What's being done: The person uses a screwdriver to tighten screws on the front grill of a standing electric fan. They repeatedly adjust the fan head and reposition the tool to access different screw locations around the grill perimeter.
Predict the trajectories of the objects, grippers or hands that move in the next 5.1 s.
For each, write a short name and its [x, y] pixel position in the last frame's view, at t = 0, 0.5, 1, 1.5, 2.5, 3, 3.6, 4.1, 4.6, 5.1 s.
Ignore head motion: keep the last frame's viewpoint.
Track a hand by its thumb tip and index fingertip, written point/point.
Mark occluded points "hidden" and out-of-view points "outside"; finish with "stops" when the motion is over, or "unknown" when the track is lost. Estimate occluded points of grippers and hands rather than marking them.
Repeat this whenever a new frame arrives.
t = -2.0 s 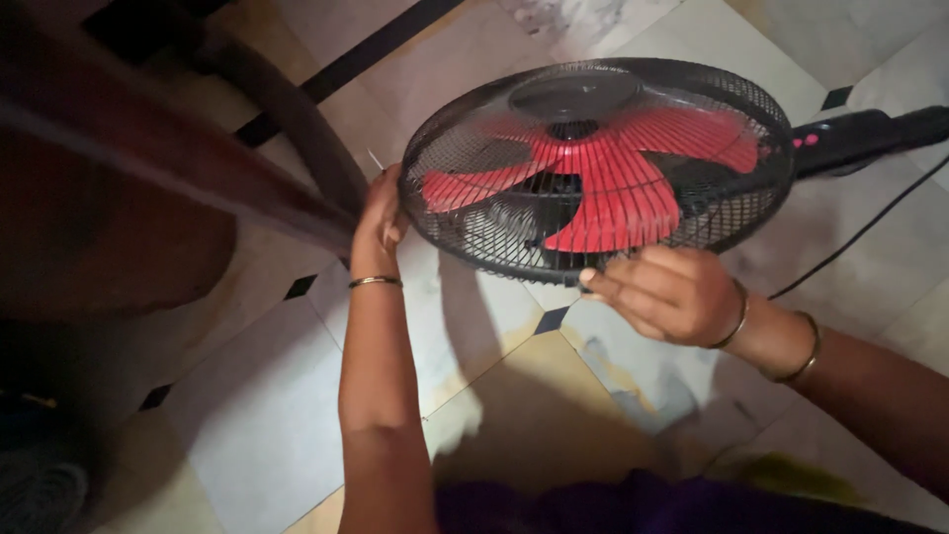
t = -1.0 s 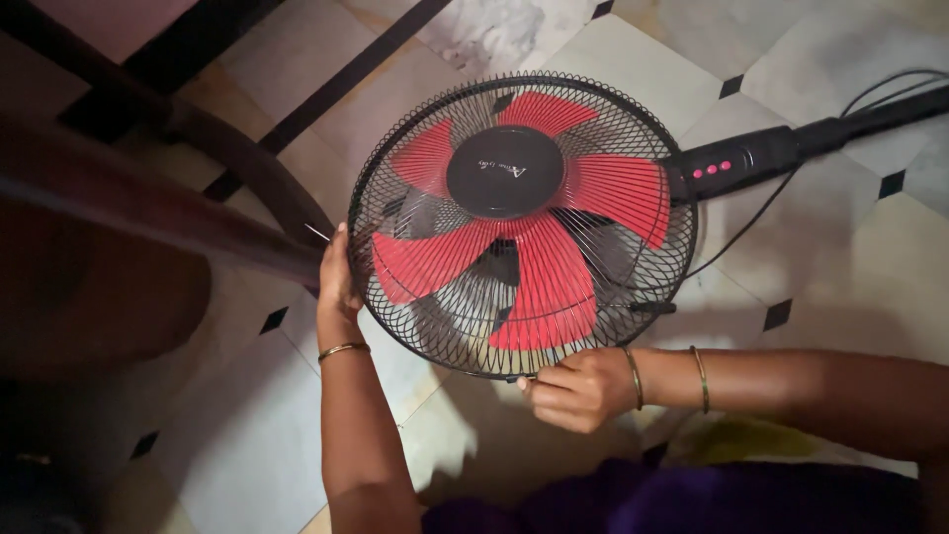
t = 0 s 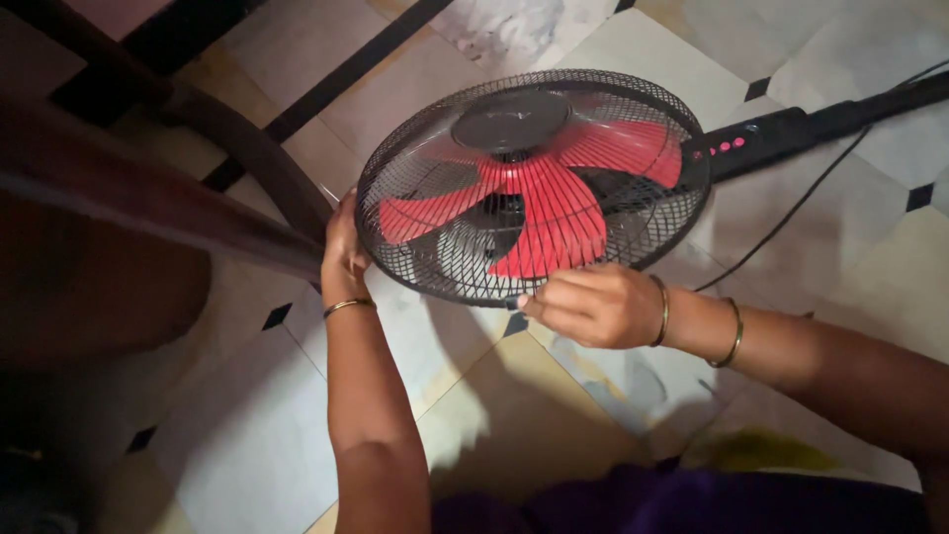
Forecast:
black standing fan with red blades: [537, 190] [534, 159] [520, 162] [505, 159] [498, 164] [499, 164] [493, 163] [501, 162] [509, 160] [507, 157]
small screwdriver with thin metal shaft: [334, 197] [339, 190] [408, 199] [460, 221] [475, 223] [474, 220] [477, 218] [472, 208] stops
left hand: [353, 190]/[371, 180] [360, 183]/[380, 179] [418, 203]/[393, 198] [455, 227]/[450, 220] [477, 228]/[463, 220] [473, 226]/[462, 217] [484, 223]/[466, 209] [466, 217]/[462, 204] [473, 221]/[466, 203] [483, 211]/[465, 206]
right hand: [543, 313]/[526, 301] [525, 238]/[518, 223] [531, 222]/[529, 203] [535, 208]/[529, 197] [526, 217]/[522, 202] [531, 212]/[526, 200] [522, 213]/[517, 200] [523, 213]/[521, 199] [527, 211]/[524, 199] [518, 204]/[515, 192]

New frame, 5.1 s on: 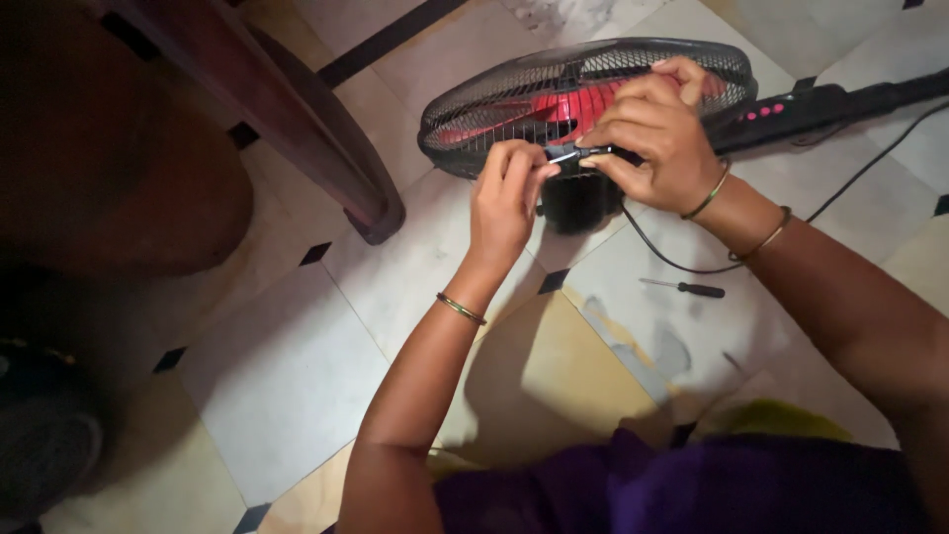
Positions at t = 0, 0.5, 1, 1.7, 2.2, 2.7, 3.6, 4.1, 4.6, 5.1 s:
left hand: [554, 166]/[538, 158] [541, 166]/[544, 156] [553, 164]/[545, 146] [547, 163]/[543, 153] [558, 164]/[543, 155] [540, 171]/[537, 153] [544, 170]/[540, 159] [541, 170]/[535, 157] [547, 149]/[530, 148] [536, 142]/[536, 135]

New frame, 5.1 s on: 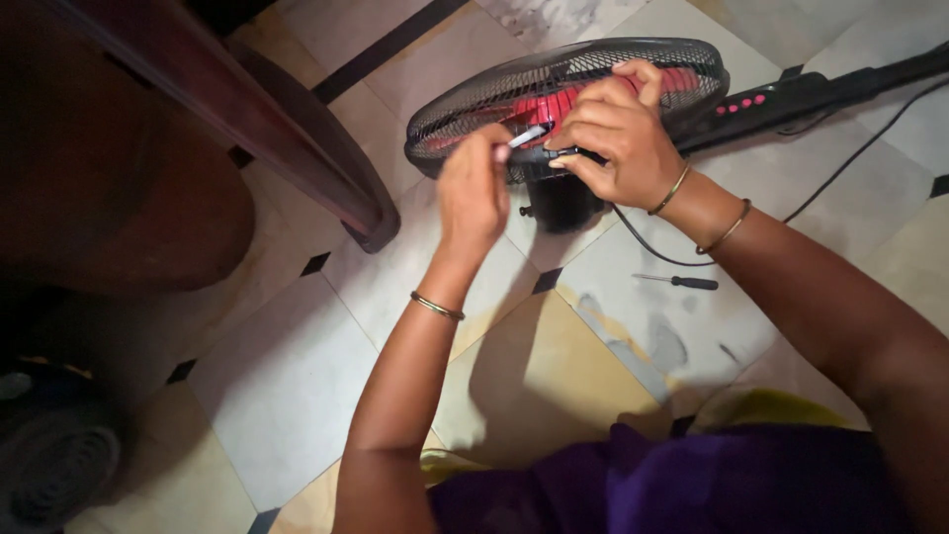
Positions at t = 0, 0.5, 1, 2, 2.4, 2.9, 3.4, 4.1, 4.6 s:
small screwdriver with thin metal shaft: [515, 142] [521, 157] [537, 152] [553, 157] [549, 162] [546, 162] [546, 164] [551, 158] [550, 144]
left hand: [506, 138]/[507, 131] [531, 165]/[540, 146] [540, 160]/[570, 125] [552, 171]/[569, 149] [551, 177]/[563, 151] [549, 174]/[560, 150] [549, 173]/[560, 149] [550, 172]/[579, 151] [558, 173]/[559, 111]
right hand: [556, 165]/[559, 151] [557, 162]/[564, 148] [562, 165]/[595, 88] [563, 177]/[604, 159] [584, 174]/[592, 152] [586, 169]/[585, 156] [590, 163]/[585, 153] [578, 173]/[595, 150] [574, 173]/[589, 152]

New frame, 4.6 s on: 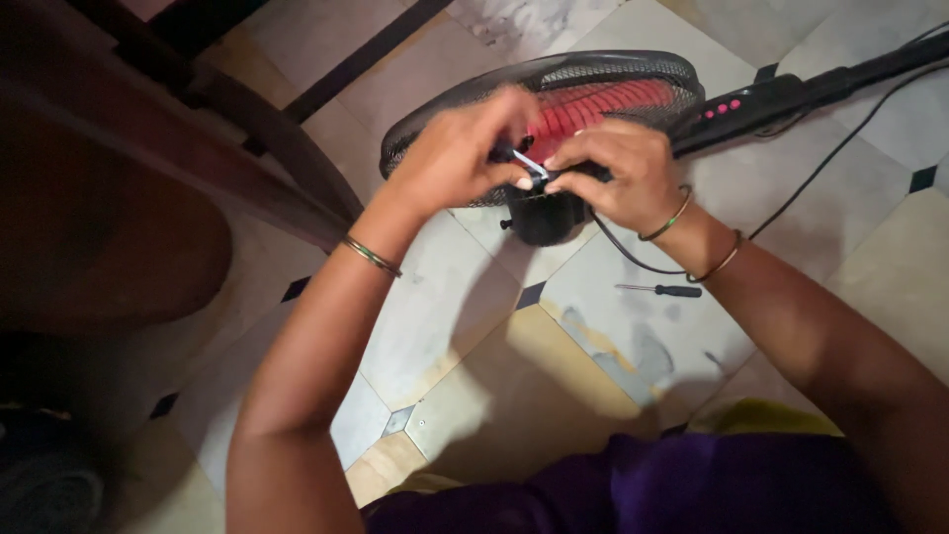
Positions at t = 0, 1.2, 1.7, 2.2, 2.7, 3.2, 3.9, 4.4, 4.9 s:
black standing fan with red blades: [550, 128] [554, 121] [553, 137] [541, 149] [530, 160] [538, 156] [562, 139] stops
small screwdriver with thin metal shaft: [520, 157] [528, 166] [539, 175] [532, 177] [526, 178] [531, 177] [532, 172] stops
tiny metal nut: [426, 421] [426, 421] [426, 421] [426, 421] hidden hidden [593, 199] [573, 179] [570, 180]
left hand: [531, 185]/[526, 124] [528, 175]/[553, 156] [531, 186]/[554, 170] unknown
right hand: [549, 184]/[562, 162] [540, 175]/[581, 110] [560, 269]/[579, 263] [437, 362]/[425, 356] [429, 432]/[420, 431] [426, 428]/[423, 426] [593, 192]/[592, 180] [559, 168]/[567, 164] [566, 171]/[573, 166]

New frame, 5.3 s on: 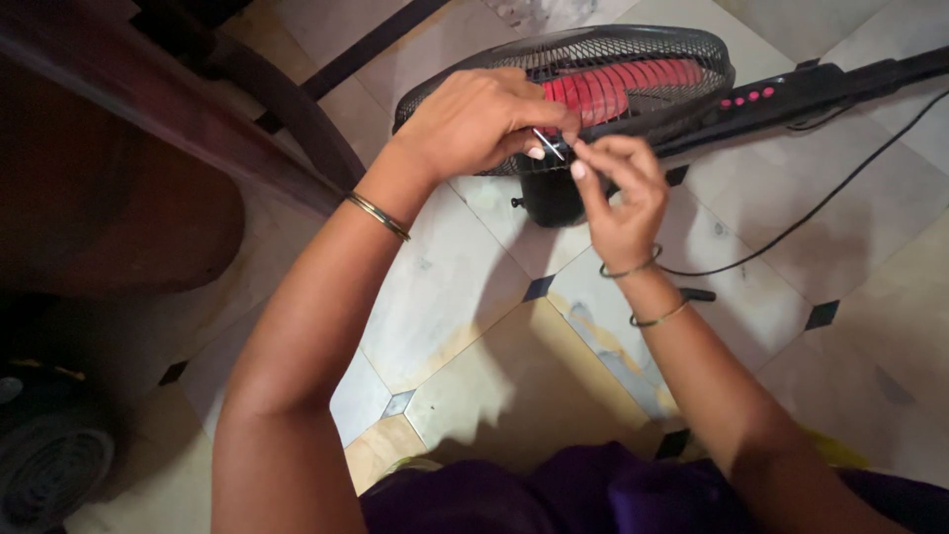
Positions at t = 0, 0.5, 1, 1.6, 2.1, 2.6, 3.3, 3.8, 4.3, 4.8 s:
black standing fan with red blades: [572, 104] [567, 104] [567, 103] [565, 100] [562, 94] [552, 95] stops
small screwdriver with thin metal shaft: [544, 139] [542, 141] [542, 128] [536, 105] [519, 85] [501, 96] [512, 166] [504, 156] stops
left hand: [543, 143]/[566, 127] [543, 151]/[561, 131] [540, 152]/[542, 115] [541, 143]/[534, 75] [547, 133]/[508, 65] [536, 137]/[493, 89] [510, 173]/[498, 166] [501, 163]/[491, 157] [496, 152]/[490, 148] [496, 150]/[491, 147]
right hand: [576, 166]/[578, 145] [568, 165]/[574, 147] [572, 150]/[581, 144] [561, 152]/[550, 125] stops

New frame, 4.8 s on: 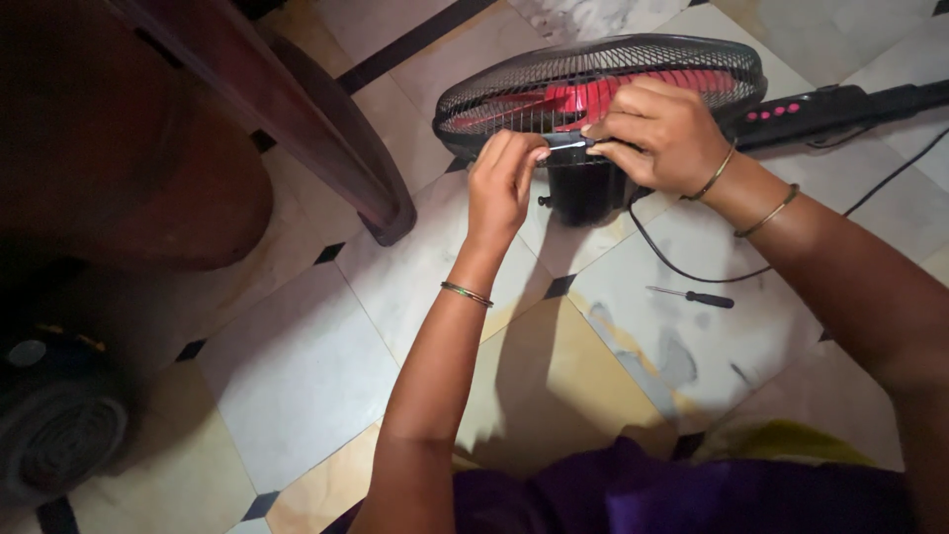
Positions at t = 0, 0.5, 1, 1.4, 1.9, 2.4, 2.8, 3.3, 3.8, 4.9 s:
black standing fan with red blades: [599, 104] [599, 103] [600, 104] [602, 104] [603, 104] [605, 102] [600, 103] [600, 107] [577, 103] [551, 109]
left hand: [544, 146]/[540, 142] [551, 153]/[542, 145] [549, 156]/[542, 143] [548, 152]/[540, 143] [552, 147]/[546, 144] [555, 152]/[549, 139] [563, 142]/[554, 143] [562, 159]/[560, 146] [558, 161]/[549, 147] [543, 171]/[530, 155]

